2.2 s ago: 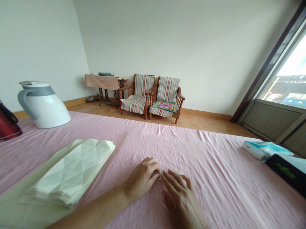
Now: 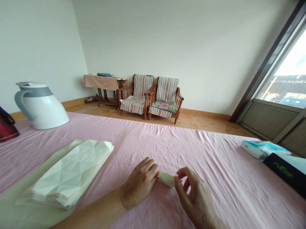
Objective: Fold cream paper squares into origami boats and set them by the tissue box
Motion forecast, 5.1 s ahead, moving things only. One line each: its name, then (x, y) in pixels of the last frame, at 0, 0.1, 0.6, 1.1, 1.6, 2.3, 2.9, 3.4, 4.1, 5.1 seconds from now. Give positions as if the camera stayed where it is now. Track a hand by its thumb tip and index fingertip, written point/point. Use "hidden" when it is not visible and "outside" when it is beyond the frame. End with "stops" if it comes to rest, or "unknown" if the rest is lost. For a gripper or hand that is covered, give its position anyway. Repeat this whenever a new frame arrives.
cream origami paper boat: (166, 179) (166, 179) (166, 190) (168, 191) (165, 182) (163, 189) (163, 178) (164, 172) (171, 164) (238, 158)
left hand: (156, 173)/(156, 181) (157, 172)/(157, 181) (160, 176)/(166, 181) (153, 181)/(165, 182) (157, 180)/(162, 186) (158, 186)/(160, 194) (154, 179)/(158, 184) (157, 176)/(162, 181) (157, 165)/(160, 165) (158, 167)/(160, 168)
right hand: (176, 178)/(178, 180) (176, 176)/(178, 182) (175, 183)/(174, 180) (177, 186)/(172, 176) (180, 192)/(170, 180) (174, 189)/(166, 193) (164, 199)/(165, 190) (174, 187)/(170, 189) (181, 178)/(177, 179) (248, 167)/(244, 168)

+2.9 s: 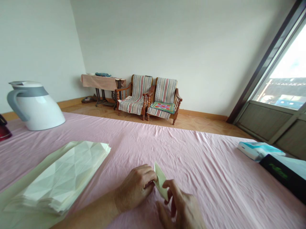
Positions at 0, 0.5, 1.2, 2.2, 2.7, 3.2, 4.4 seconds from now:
cream origami paper boat: (161, 181) (162, 175) (169, 166) (236, 160) (234, 155) stops
left hand: (151, 181)/(156, 187) (155, 179)/(159, 184) (154, 168)/(158, 168) (155, 169)/(158, 170) (156, 170)/(158, 174) stops
right hand: (161, 202)/(163, 193) (171, 191)/(168, 193) (179, 181)/(175, 182) (245, 169)/(241, 169) (236, 161)/(238, 159) (242, 165)/(241, 158) (243, 165)/(242, 158)

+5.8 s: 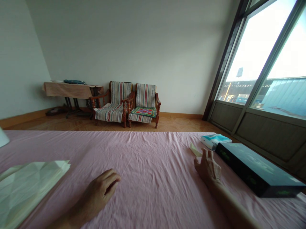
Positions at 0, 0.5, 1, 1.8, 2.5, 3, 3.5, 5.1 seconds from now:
left hand: (117, 182)/(120, 185) (117, 181)/(120, 186) (116, 182)/(120, 186) (117, 181)/(121, 185) (117, 181)/(121, 185) (117, 182)/(121, 185) (116, 182)/(121, 185) (29, 180)/(19, 170)
right hand: (199, 156)/(202, 149) (198, 154)/(203, 153) (197, 151)/(201, 150) (208, 156)/(202, 153) (198, 153)/(200, 151) (200, 155)/(201, 150) (203, 153)/(201, 151) (133, 200)/(135, 211)

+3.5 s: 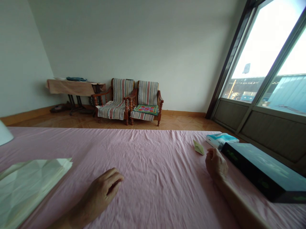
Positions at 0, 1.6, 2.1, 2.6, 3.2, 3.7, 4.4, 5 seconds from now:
left hand: (119, 181)/(124, 185) (32, 177)/(22, 167) unknown
right hand: (210, 153)/(207, 151) (137, 201)/(139, 212) stops

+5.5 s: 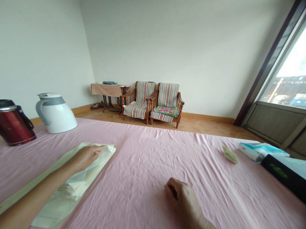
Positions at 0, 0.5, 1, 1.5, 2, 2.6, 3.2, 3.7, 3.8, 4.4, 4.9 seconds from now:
creased cream paper square: hidden (93, 162) (94, 162) (153, 166) (182, 179) (181, 180) (187, 189) (186, 184) stops
left hand: (100, 153)/(106, 147) (99, 152)/(106, 147) (103, 148)/(104, 152) (148, 152)/(152, 150) (190, 208)/(193, 209) (176, 207)/(181, 197) (182, 198)/(178, 204) (168, 187)/(167, 161) (168, 188)/(171, 167) (166, 192)/(176, 193) (166, 192)/(182, 186)
right hand: (168, 186)/(171, 196) (168, 187)/(171, 196) (168, 187)/(171, 197) (164, 197)/(169, 171) (205, 173)/(195, 159) (197, 195)/(187, 188) (209, 207)/(201, 203) (195, 181)/(195, 173) (194, 180)/(196, 171) (194, 181)/(193, 169) (197, 181)/(196, 167)

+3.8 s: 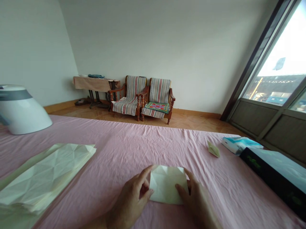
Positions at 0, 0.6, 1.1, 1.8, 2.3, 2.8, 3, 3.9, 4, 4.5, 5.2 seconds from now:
creased cream paper square: (168, 184) (166, 186) (166, 186) (167, 182) (166, 185) (166, 185) (165, 184) (165, 181) (163, 182) (161, 188) (158, 185)
left hand: (149, 190)/(154, 167) (148, 194)/(157, 195) (147, 194)/(164, 186) (150, 196)/(166, 189) (157, 203)/(164, 189) (163, 206)/(161, 203) (162, 205)/(160, 203) (153, 187)/(159, 192) (156, 194)/(161, 199) (147, 190)/(152, 199) (146, 195)/(148, 201)
right hand: (177, 179)/(180, 168) (177, 180)/(177, 167) (180, 180)/(180, 166) (156, 210)/(162, 177) (164, 199)/(180, 172) (165, 204)/(164, 180) (166, 207)/(163, 188) (179, 194)/(171, 191) (177, 199)/(169, 193) (173, 200)/(167, 196) (166, 190)/(163, 189)

